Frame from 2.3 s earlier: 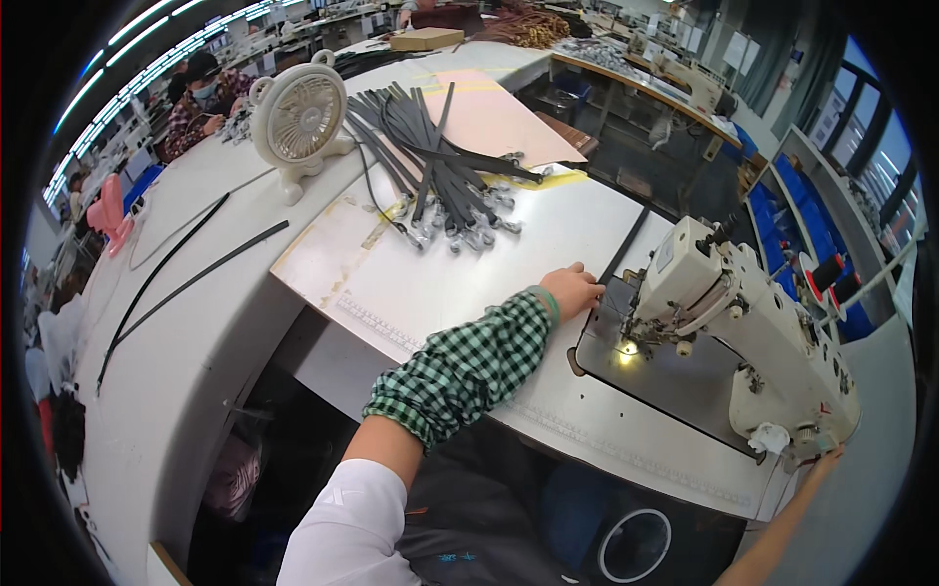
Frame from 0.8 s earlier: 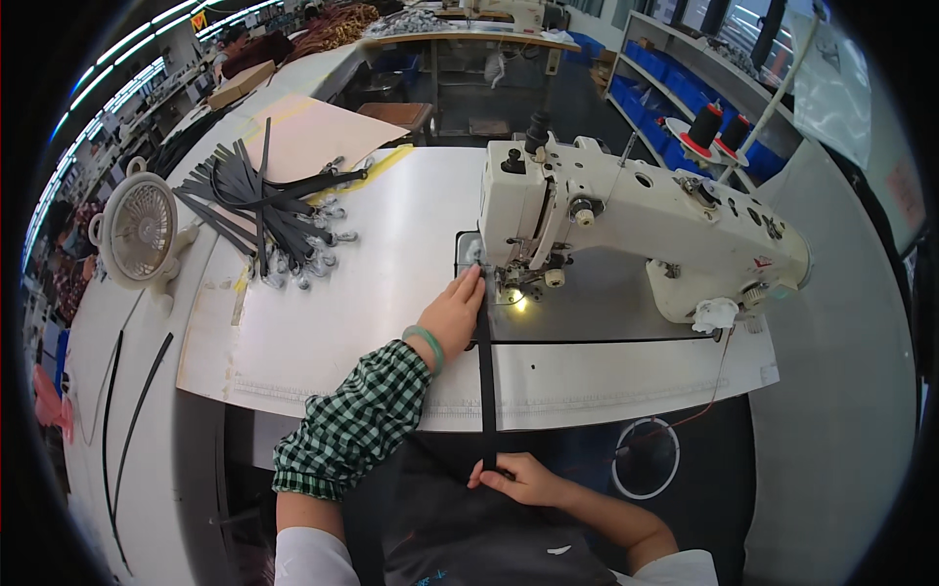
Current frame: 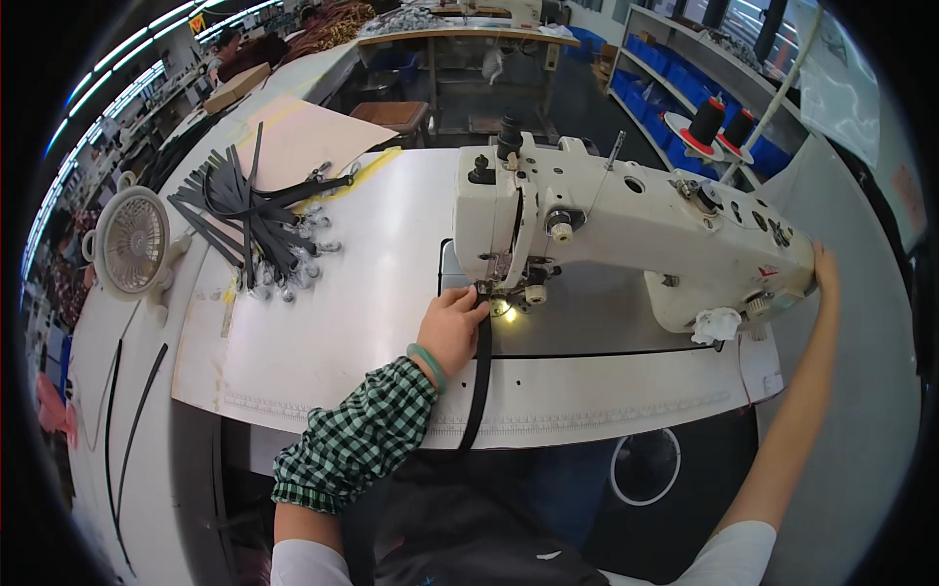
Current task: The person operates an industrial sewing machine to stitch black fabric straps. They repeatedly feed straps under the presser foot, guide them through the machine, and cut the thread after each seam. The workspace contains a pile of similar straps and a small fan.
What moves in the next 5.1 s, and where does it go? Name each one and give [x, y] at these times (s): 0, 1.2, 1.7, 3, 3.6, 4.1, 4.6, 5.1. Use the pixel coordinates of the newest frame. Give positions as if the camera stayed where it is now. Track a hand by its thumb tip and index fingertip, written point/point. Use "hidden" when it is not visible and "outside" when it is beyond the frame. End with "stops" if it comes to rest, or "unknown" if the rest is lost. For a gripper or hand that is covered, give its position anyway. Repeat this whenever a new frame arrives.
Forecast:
right hand: [814, 237]/[815, 246] [815, 272]/[807, 277] [812, 253]/[806, 259] [818, 257]/[814, 264] [820, 252]/[819, 251] [818, 251]/[819, 258] [817, 255]/[815, 263] [826, 270]/[820, 269]

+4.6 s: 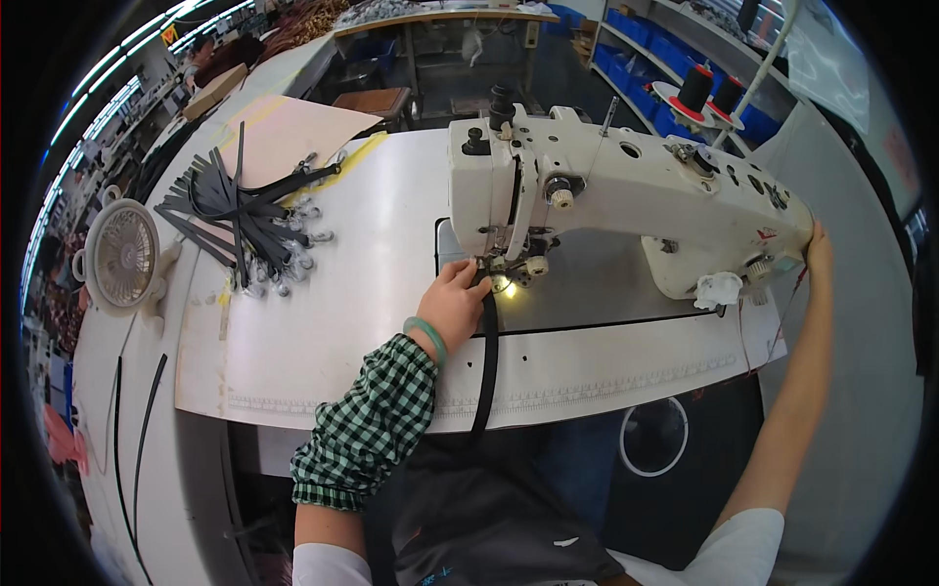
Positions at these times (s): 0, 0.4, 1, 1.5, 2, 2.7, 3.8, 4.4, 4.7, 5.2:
black strap with metal clasp: [490, 363] [498, 363] [500, 362] [508, 372] [502, 348] [506, 355] [507, 385] [518, 377] [514, 380] [531, 373]
black strap with metal clasp: hidden hidden hidden hidden hidden [438, 156] [409, 208] [357, 169] [188, 207] [111, 459]
thread snips on red string: hidden hidden hidden [561, 370] [515, 374] [539, 331] [505, 362] [526, 372] [519, 371] [533, 365]
left hand: [478, 303]/[493, 281] [484, 303]/[502, 285] [480, 307]/[496, 287] [484, 316]/[496, 306] [454, 305]/[481, 294] [458, 201]/[455, 182] [445, 296]/[441, 257] [333, 237]/[329, 217] [102, 352]/[103, 326] [134, 376]/[139, 355]
right hand: [821, 224]/[818, 232] [831, 239]/[824, 238] [817, 262]/[811, 262] [553, 388]/[551, 372] [503, 388]/[499, 374] [528, 331]/[524, 316] [501, 351]/[494, 336] [512, 361]/[504, 355] [508, 361]/[502, 353] [515, 355]/[509, 350]

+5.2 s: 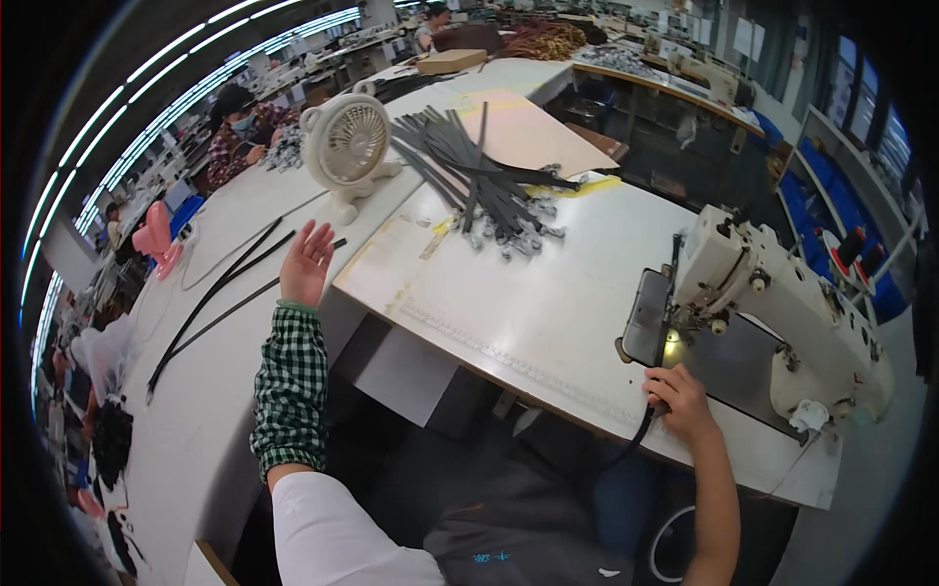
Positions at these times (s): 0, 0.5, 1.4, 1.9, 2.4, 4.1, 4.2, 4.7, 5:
black strap with metal clasp: [650, 415] [629, 420] [621, 411] [623, 402] [623, 400] [642, 345] [648, 342] [650, 326] [651, 325]
thread snips on red string: [657, 407] [639, 416] [630, 414] [843, 337] [827, 331] [823, 377] [791, 407] [761, 426] [758, 429]
left hand: [293, 243]/[306, 231] [632, 358]/[643, 347] [626, 363]/[642, 340] [627, 365]/[641, 340] [628, 365]/[642, 340] [626, 365]/[637, 344] [635, 358]/[645, 342] [639, 343]/[646, 337] [640, 342]/[644, 337]
right hand: [647, 395]/[647, 387] [633, 407]/[638, 399] [627, 408]/[632, 399] [833, 334]/[849, 309] [823, 334]/[839, 305] [816, 357]/[838, 337] [788, 383]/[804, 365] [758, 408]/[768, 396] [755, 411]/[766, 399]

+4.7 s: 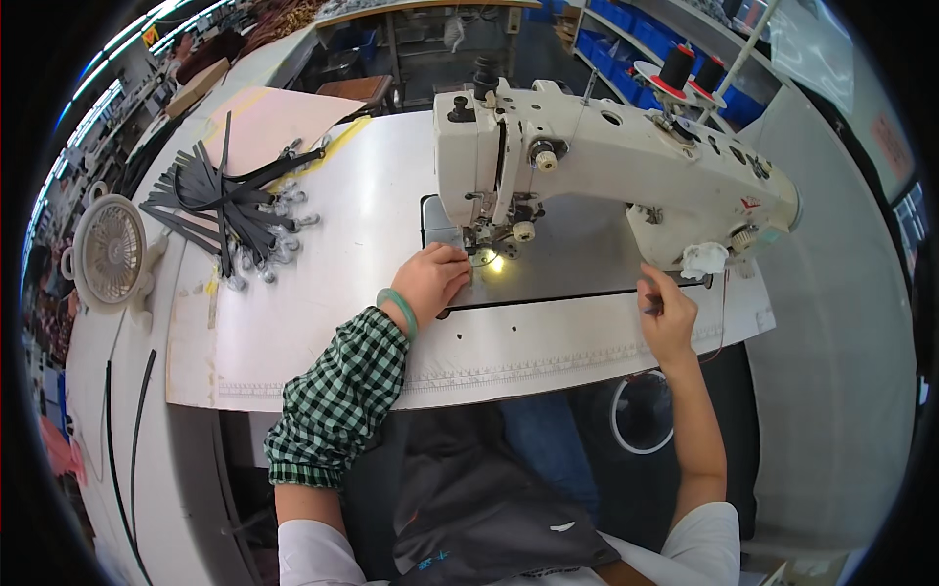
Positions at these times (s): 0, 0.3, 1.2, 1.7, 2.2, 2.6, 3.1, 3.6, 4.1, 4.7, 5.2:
black strap with metal clasp: [468, 252] [469, 250] [427, 184] [406, 152] [380, 180] [372, 180] [379, 178] [378, 177] [371, 180] [384, 182] [392, 204]
left hand: [462, 277]/[468, 266] [463, 276]/[466, 267] [459, 232]/[465, 226] [450, 242]/[439, 235] [456, 255]/[456, 250] [455, 255]/[454, 250] [458, 253]/[457, 247] [459, 249]/[456, 242] [458, 246]/[454, 242] [450, 256]/[440, 248] [477, 290]/[478, 271]
right hand: [640, 284]/[645, 268] [638, 287]/[645, 271] [807, 194]/[814, 193] [797, 212]/[789, 218] [796, 209]/[789, 217] [797, 214]/[789, 215] [798, 223]/[787, 222] [793, 227]/[786, 228] [793, 224]/[785, 225] stops

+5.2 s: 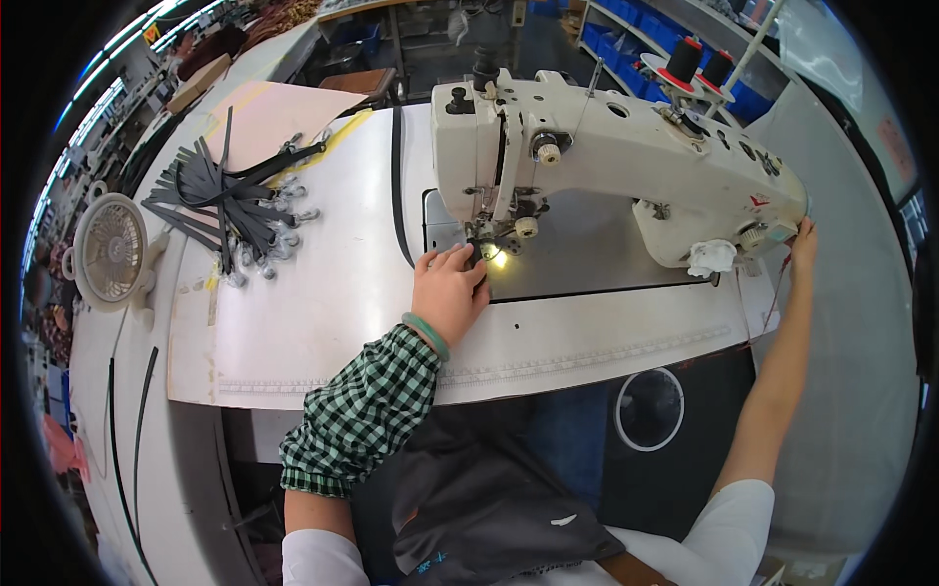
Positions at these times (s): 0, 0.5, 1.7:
black strap with metal clasp: [396, 198] [397, 200] [420, 376]
left hand: [483, 286]/[484, 267] [484, 279]/[484, 261] [511, 412]/[511, 390]
right hand: [804, 219]/[797, 221] [809, 238]/[804, 238] [499, 343]/[486, 332]

